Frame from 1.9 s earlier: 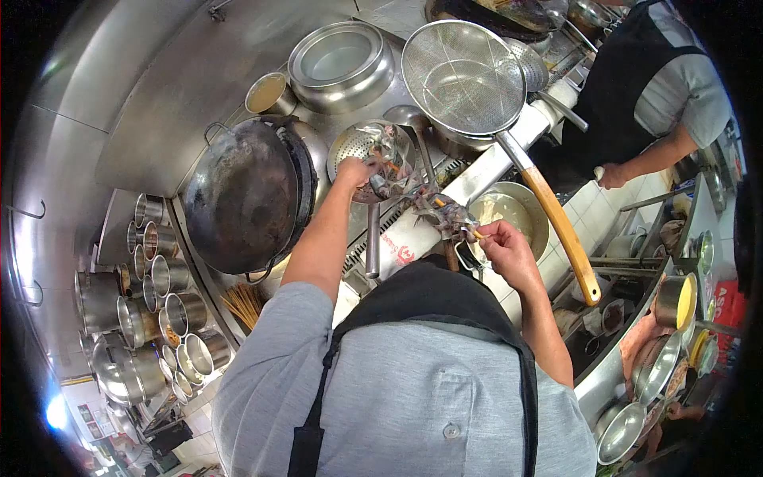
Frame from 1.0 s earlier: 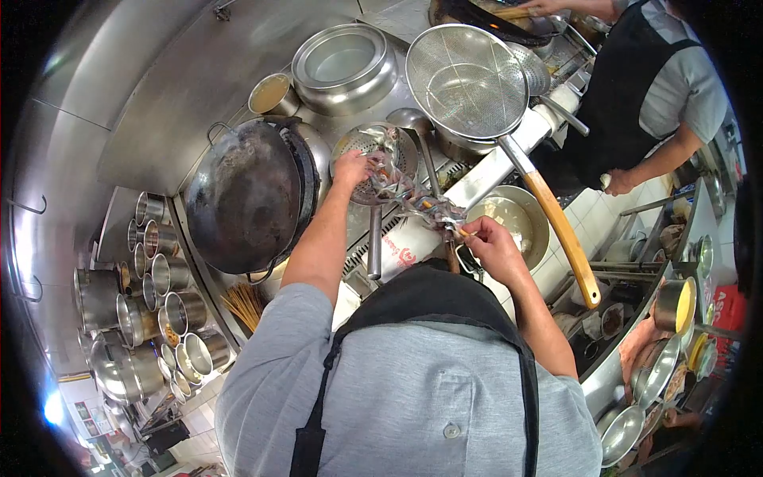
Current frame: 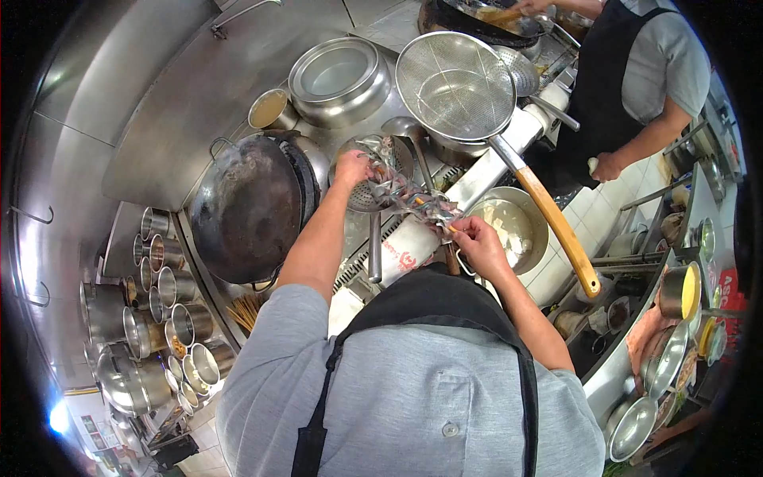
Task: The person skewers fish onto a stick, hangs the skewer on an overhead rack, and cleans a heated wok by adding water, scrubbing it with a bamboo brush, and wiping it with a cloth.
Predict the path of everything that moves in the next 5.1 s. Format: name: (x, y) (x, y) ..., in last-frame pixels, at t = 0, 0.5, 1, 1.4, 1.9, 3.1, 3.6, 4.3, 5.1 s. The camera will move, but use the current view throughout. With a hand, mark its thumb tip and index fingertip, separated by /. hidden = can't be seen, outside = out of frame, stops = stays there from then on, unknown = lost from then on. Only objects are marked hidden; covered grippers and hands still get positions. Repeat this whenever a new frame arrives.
wooden skewer with fish: (412, 196) (411, 183) (428, 170) (426, 192) (418, 195) (419, 217) (415, 211) (405, 202) (451, 192)
left hand: (366, 158)/(369, 157) (377, 149)/(374, 155) (370, 203)/(381, 189) (364, 202)/(365, 193) (361, 216)/(368, 207) (356, 186)/(352, 186) (363, 178)/(367, 175) (370, 178)/(372, 172) (393, 166)/(379, 158)
right hand: (455, 235)/(454, 230) (457, 227)/(454, 222) (480, 221)/(477, 216) (481, 239)/(478, 233) (475, 240)/(471, 233) (476, 256)/(475, 252) (471, 249)/(470, 246) (454, 237)/(455, 232) (508, 254)/(506, 248)

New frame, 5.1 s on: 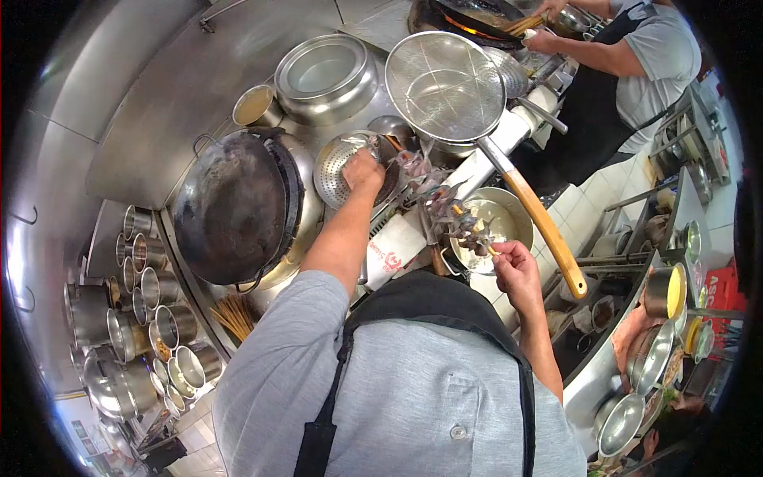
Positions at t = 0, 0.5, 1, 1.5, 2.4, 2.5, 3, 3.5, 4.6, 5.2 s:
wooden skewer with fish: (439, 193) (435, 193) (430, 193) (421, 200) (402, 206) (400, 205) (391, 202) (393, 202) (410, 192) (438, 186)
left hand: (379, 165)/(364, 157) (380, 166)/(367, 162) (380, 177)/(367, 167) (363, 180)/(359, 171) (349, 180)/(347, 184) (350, 178)/(348, 183) (349, 174)/(350, 171) (350, 175)/(351, 169) (353, 149)/(357, 153) (379, 165)/(369, 156)
right hand: (496, 256)/(494, 250) (493, 251)/(489, 246) (492, 250)/(487, 244) (488, 251)/(483, 246) (460, 240)/(462, 238) (457, 238)/(460, 236) (445, 234)/(448, 231) (441, 227)/(444, 226) (470, 242)/(467, 237) (494, 244)/(491, 241)

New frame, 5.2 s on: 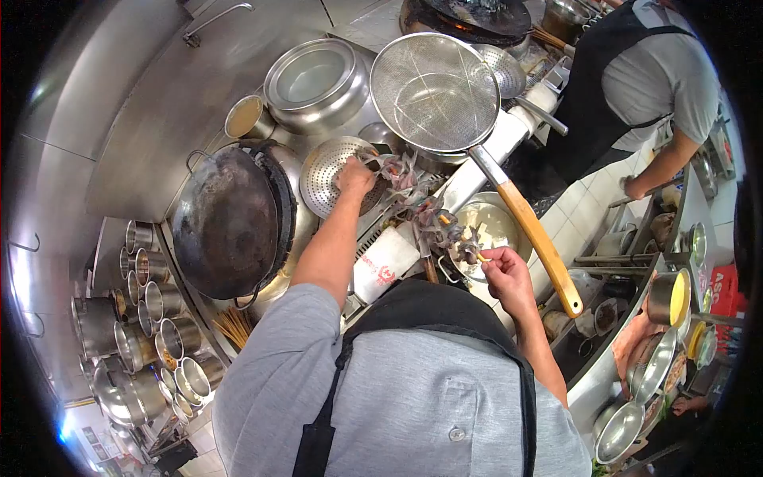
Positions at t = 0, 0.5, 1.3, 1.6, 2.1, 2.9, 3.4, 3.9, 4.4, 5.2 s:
wooden skewer with fish: (427, 203) (422, 209) (396, 225) (396, 225) (394, 223) (346, 212) (237, 264) (110, 328) (61, 302) (54, 311)
left hand: (372, 175)/(361, 166) (380, 208)/(365, 194) (339, 180)/(342, 176) (344, 180)/(345, 175) (350, 180)/(354, 180) (254, 124)/(266, 110) (171, 291)/(167, 280) (63, 302)/(64, 298) (34, 241)/(35, 236) (36, 250)/(40, 248)
right hand: (485, 262)/(483, 258) (482, 261)/(479, 256) (463, 274)/(460, 267) (461, 273)/(457, 266) (452, 268)/(451, 262) (443, 288)/(433, 286) (343, 297)/(337, 298) (165, 338)/(164, 337) (83, 308)/(82, 307) (68, 313)/(71, 314)

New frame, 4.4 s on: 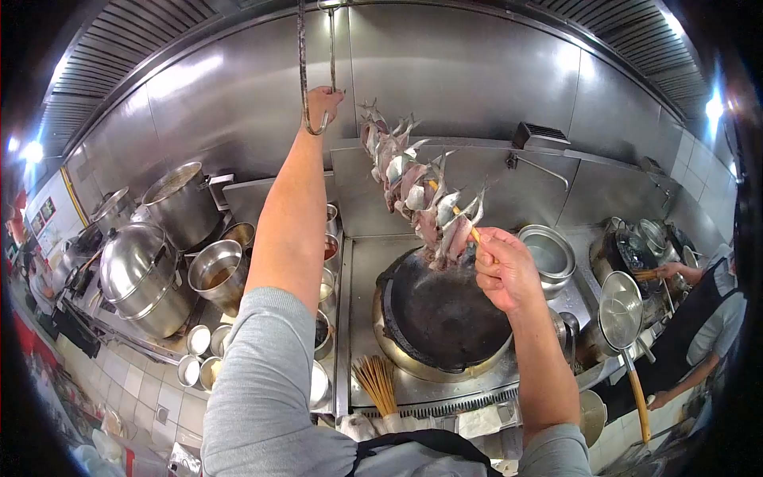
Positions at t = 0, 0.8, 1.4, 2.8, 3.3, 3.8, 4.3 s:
wooden skewer with fish: (417, 185) (398, 170) (392, 156) (384, 168) (396, 148) stops
left hand: (343, 93)/(339, 92) (334, 99)/(333, 104) (332, 100)/(334, 107) (333, 103)/(336, 109) (334, 101)/(334, 102) (330, 102)/(327, 103) (331, 99)/(327, 105)
right hand: (485, 240)/(477, 236) (474, 217)/(462, 218) (474, 201)/(461, 202) (465, 204)/(459, 206) (476, 192)/(467, 193) unknown

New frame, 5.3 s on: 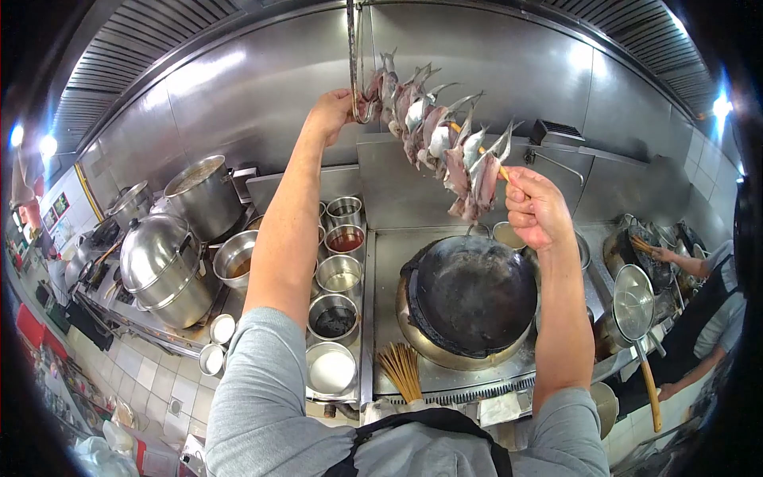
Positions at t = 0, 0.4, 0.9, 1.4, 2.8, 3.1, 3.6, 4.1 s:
wooden skewer with fish: (439, 134) (435, 135) (441, 136) (432, 147) (442, 149) (436, 155) (436, 155) (425, 173)
right hand: (514, 171)/(505, 171) (514, 177)/(505, 178) (519, 176)/(510, 177) (510, 189)/(502, 190) (514, 188)/(506, 188) (508, 198)/(499, 199) (508, 197)/(501, 198) (483, 223)/(478, 227)

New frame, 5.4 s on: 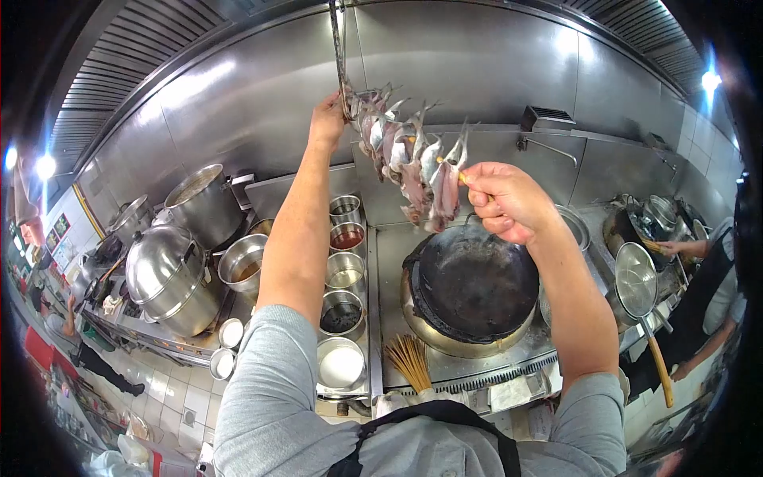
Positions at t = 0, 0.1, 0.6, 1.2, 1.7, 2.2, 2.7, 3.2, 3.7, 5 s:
wooden skewer with fish: (405, 149) (404, 148) (405, 144) (392, 131) (374, 108) (376, 107) (375, 132) (370, 126) (382, 119) (361, 92)
long metal hanging hook: (339, 62) (339, 62) (339, 62) (325, 63) (327, 57) (339, 66) (316, 72) (295, 78) (312, 42) (324, 58)
long-handled steel ladle: (592, 305) (592, 305) (592, 305) (592, 305) (592, 305) (592, 305) (592, 305) (597, 327) (579, 223) (370, 26)
left hand: (346, 93)/(353, 94) (348, 97)/(354, 98) (346, 87)/(353, 94) (343, 97)/(343, 102) (355, 119)/(356, 110) (362, 118)/(373, 114) (325, 122)/(332, 117) (311, 121)/(310, 117) (332, 122)/(329, 125) (340, 95)/(330, 99)
right hand: (469, 176)/(471, 180) (471, 178)/(470, 182) (474, 170)/(475, 175) (448, 138)/(431, 141) (371, 80)/(363, 87) (371, 122)/(359, 122) (559, 300)/(557, 300) (591, 373)/(603, 367) (590, 330)/(588, 327) (395, 57)/(402, 62)

